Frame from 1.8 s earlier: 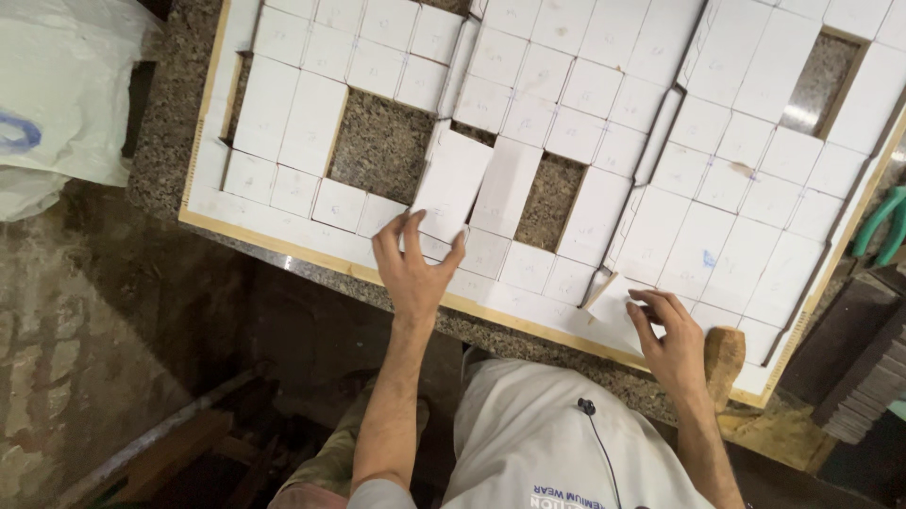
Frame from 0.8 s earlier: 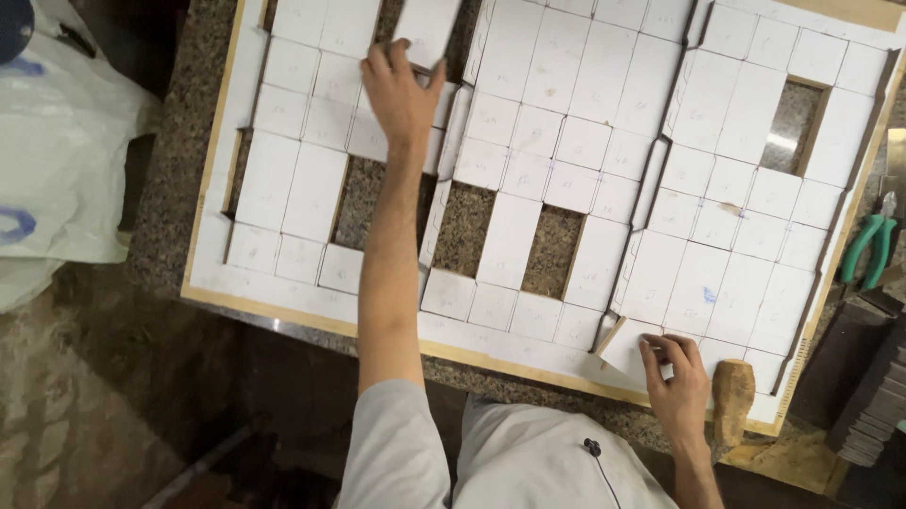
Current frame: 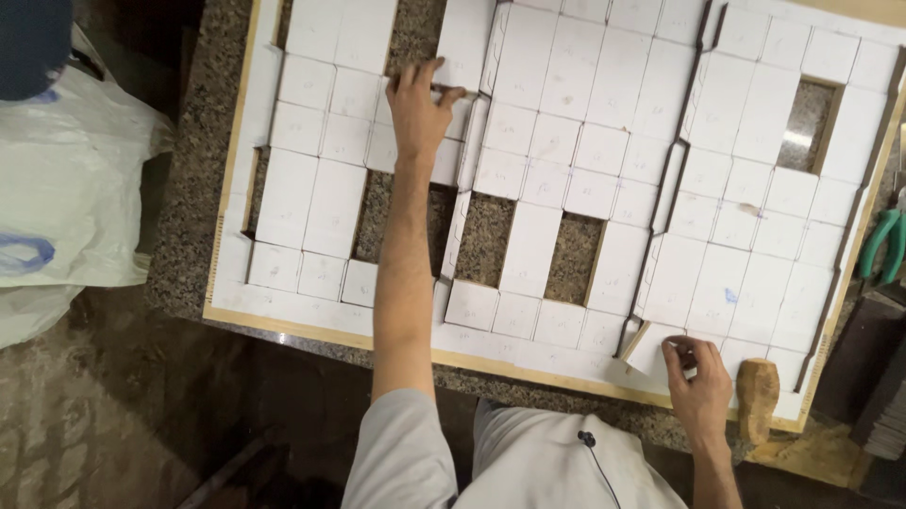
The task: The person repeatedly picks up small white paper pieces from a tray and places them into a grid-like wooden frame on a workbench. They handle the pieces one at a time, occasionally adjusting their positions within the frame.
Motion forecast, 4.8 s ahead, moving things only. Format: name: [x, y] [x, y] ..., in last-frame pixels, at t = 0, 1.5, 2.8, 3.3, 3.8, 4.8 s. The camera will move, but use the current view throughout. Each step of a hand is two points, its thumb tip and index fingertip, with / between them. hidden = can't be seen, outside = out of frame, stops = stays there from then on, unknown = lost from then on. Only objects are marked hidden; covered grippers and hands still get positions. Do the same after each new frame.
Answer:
white rectangular wooden tile: [464, 42] [456, 73] stops
white rectangular wooden tile: [655, 352] [655, 352] [567, 323] [576, 313] [577, 329] [511, 286]
left hand: [459, 91]/[440, 62] [436, 80]/[431, 49] [547, 314]/[553, 280] [511, 287]/[545, 255] [547, 343]/[545, 283] [517, 325]/[483, 269]
right hand: [667, 346]/[672, 342] [664, 342]/[673, 339] [616, 374]/[590, 329] [583, 363]/[646, 332] [593, 374]/[620, 310] [633, 361]/[651, 322]

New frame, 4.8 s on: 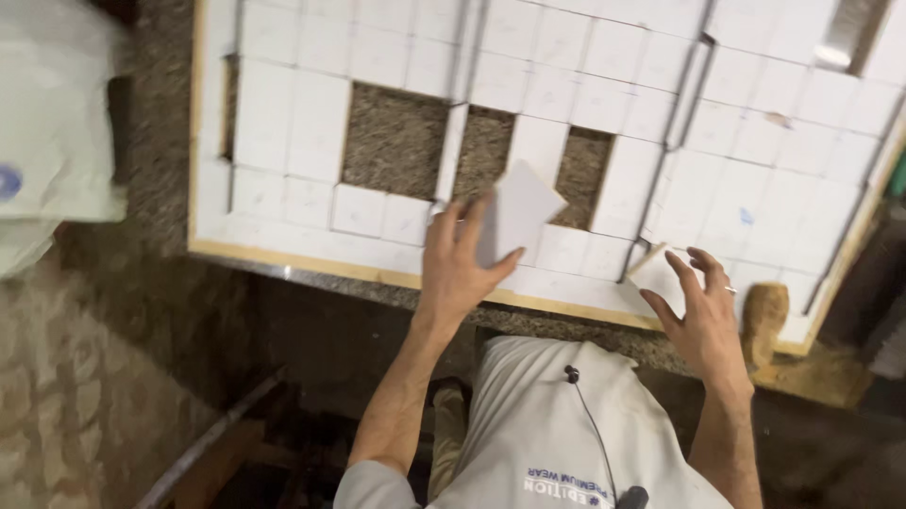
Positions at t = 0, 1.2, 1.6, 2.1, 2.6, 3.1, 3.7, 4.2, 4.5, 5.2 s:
white rectangular wooden tile: [518, 213] [480, 149] [505, 165] [473, 131] [300, 23] [292, 66] [389, 126] [462, 137] [460, 139] [452, 123]
left hand: [523, 255]/[489, 192] [522, 175]/[454, 134] [551, 199]/[494, 148] [511, 158]/[441, 117] [351, 45]/[263, 31] [335, 80]/[254, 59] [430, 152]/[354, 114] [506, 170]/[436, 131] [494, 170]/[424, 118] [485, 153]/[426, 119]
right hand: [645, 296]/[670, 256] [629, 299]/[677, 268] [619, 297]/[663, 270] [642, 281]/[676, 260] [648, 283]/[678, 261] [649, 276]/[678, 256] [635, 271]/[666, 250] [631, 270]/[659, 249] stops

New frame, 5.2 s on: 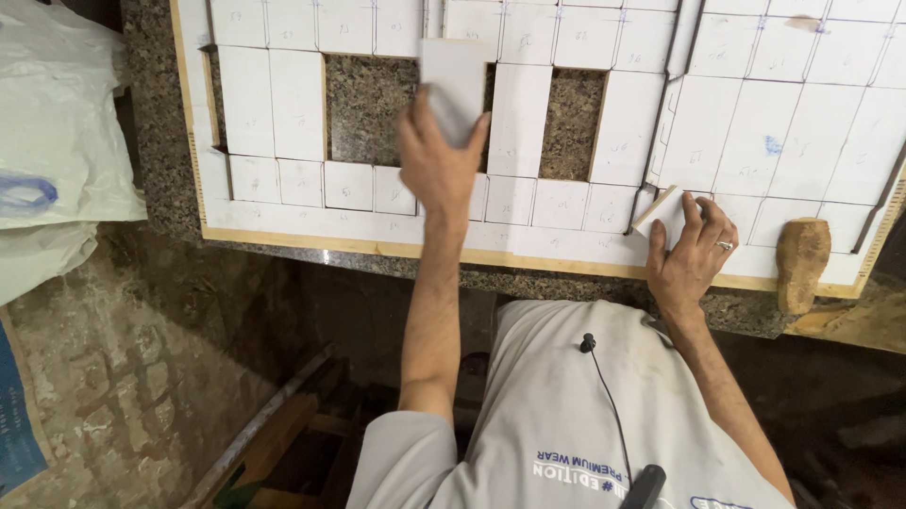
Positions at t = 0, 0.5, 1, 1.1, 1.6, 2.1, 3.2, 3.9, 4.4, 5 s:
white rectangular wooden tile: [453, 91] [466, 106] [463, 109] [462, 109] [539, 152] [550, 196] [613, 236] [605, 245] [608, 250] [626, 244]
left hand: [487, 118]/[420, 89] [499, 129]/[444, 107] [496, 130]/[438, 115] [496, 130]/[437, 117] [531, 194]/[523, 121] [524, 221]/[521, 159] [588, 252]/[562, 207] [585, 273]/[550, 225] [591, 280]/[552, 227] [616, 282]/[573, 217]
right hand: [656, 221]/[688, 196] [654, 220]/[686, 196] [655, 220]/[687, 195] [657, 221]/[689, 195] [648, 216]/[672, 176] [610, 202]/[598, 172] [632, 272]/[642, 195] [638, 278]/[630, 206] [640, 281]/[633, 208] [656, 271]/[655, 206]

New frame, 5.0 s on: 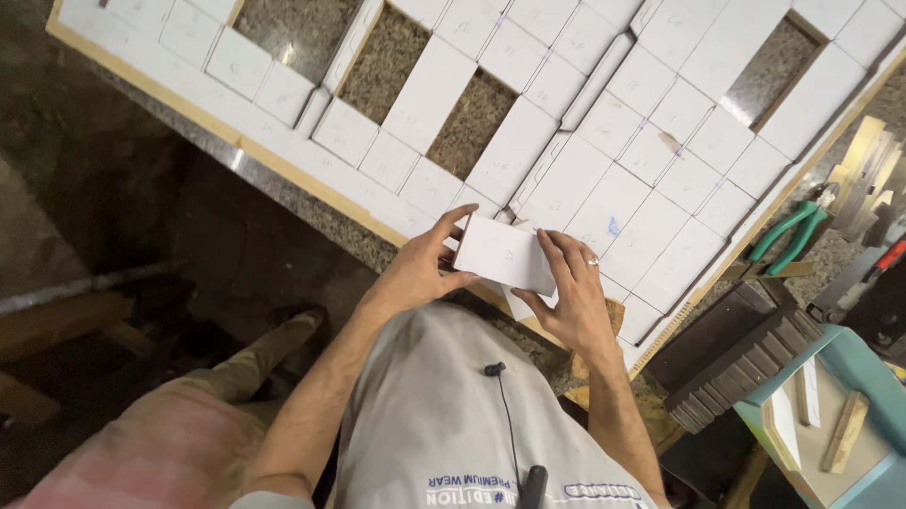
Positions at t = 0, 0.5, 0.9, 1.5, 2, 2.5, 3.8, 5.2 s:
white rectangular wooden tile: [505, 254] [510, 260] [522, 250] [546, 242] [542, 245] [511, 256] [381, 160] [420, 157]
left hand: [481, 282]/[476, 206] [480, 288]/[494, 222] [488, 278]/[492, 219] [519, 278]/[519, 213] [514, 280]/[519, 215] [480, 285]/[488, 219] [373, 203]/[323, 146] [408, 203]/[361, 147]
right hand: [516, 292]/[543, 234] [525, 298]/[543, 236] [538, 282]/[585, 230] [587, 260]/[596, 236] [590, 262]/[592, 238] [564, 276]/[562, 261] [534, 276]/[561, 241] [526, 263]/[543, 234]

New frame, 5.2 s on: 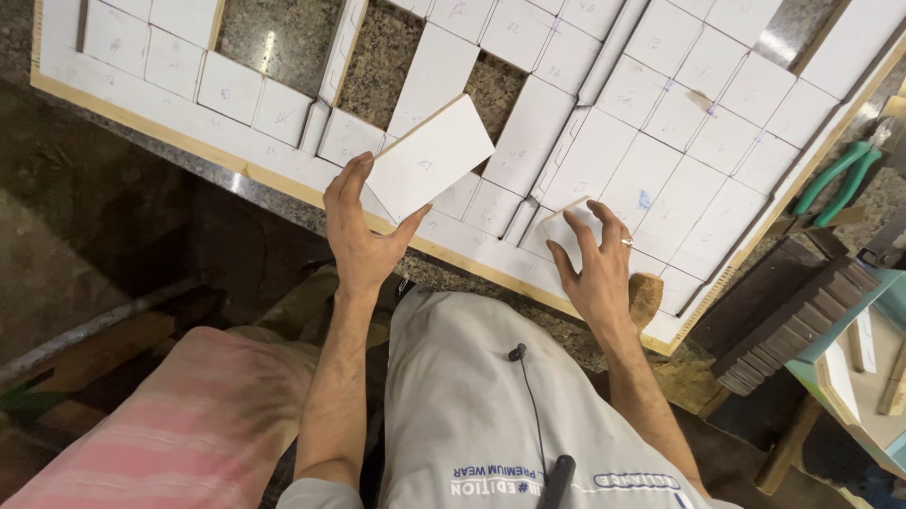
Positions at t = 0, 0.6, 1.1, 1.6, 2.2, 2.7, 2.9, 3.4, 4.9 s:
white rectangular wooden tile: [428, 158] [437, 159] [447, 173] [480, 203] [467, 213] [461, 217] [449, 211] [423, 191] [420, 173]
left hand: [422, 206]/[364, 160] [430, 206]/[379, 158] [443, 221]/[406, 168] [493, 249]/[456, 202] [490, 255]/[456, 212] [489, 258]/[456, 219] [483, 255]/[442, 219] [464, 238]/[424, 206] [459, 225]/[415, 194]
right hand: [553, 246]/[568, 214] [553, 245]/[571, 214] [558, 244]/[574, 213] [560, 241]/[574, 211] [559, 239]/[573, 209] [560, 217]/[571, 185] [558, 207]/[567, 173] [567, 211]/[576, 182] [564, 211]/[575, 181]

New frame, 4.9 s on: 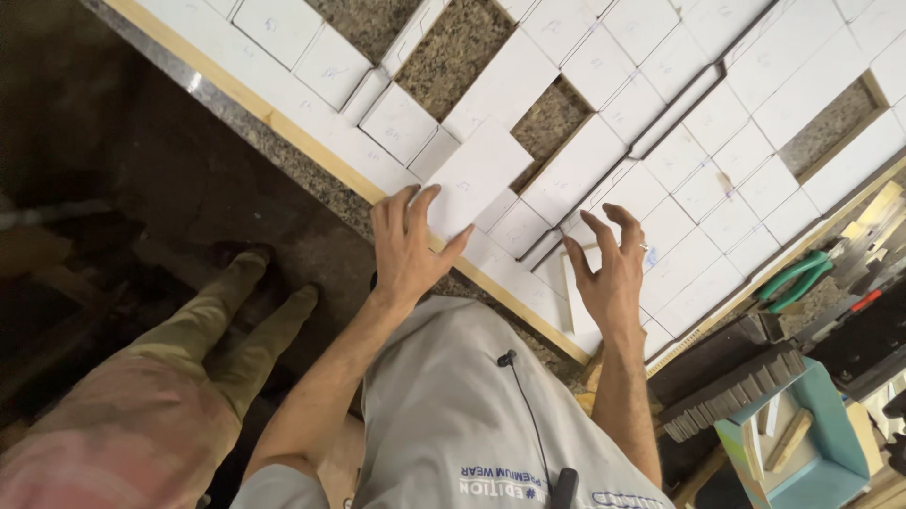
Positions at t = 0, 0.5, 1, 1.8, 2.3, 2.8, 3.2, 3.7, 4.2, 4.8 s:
white rectangular wooden tile: [474, 180] [481, 159] [496, 151] [508, 156] [490, 189] [471, 193] [468, 180] stops
white rectangular wooden tile: [582, 284] [582, 284] [582, 284] [582, 284] [588, 267] [595, 297] [574, 295] [561, 291] [556, 321] [629, 317]
left hand: [464, 230]/[433, 189] [468, 208]/[438, 165] [480, 201]/[452, 158] [481, 203]/[460, 148] [441, 180]/[479, 148] [438, 162]/[486, 127] [501, 261]/[514, 228] [468, 228]/[495, 216] [481, 243]/[494, 214] [543, 264]/[544, 225]
right hand: [566, 242]/[583, 217] [571, 248]/[586, 225] [565, 248]/[580, 231] [545, 269]/[586, 234] [548, 274]/[611, 238] [604, 272]/[599, 239] [540, 277]/[576, 228] [523, 326]/[619, 262] [544, 316]/[546, 282] [526, 315]/[592, 278]

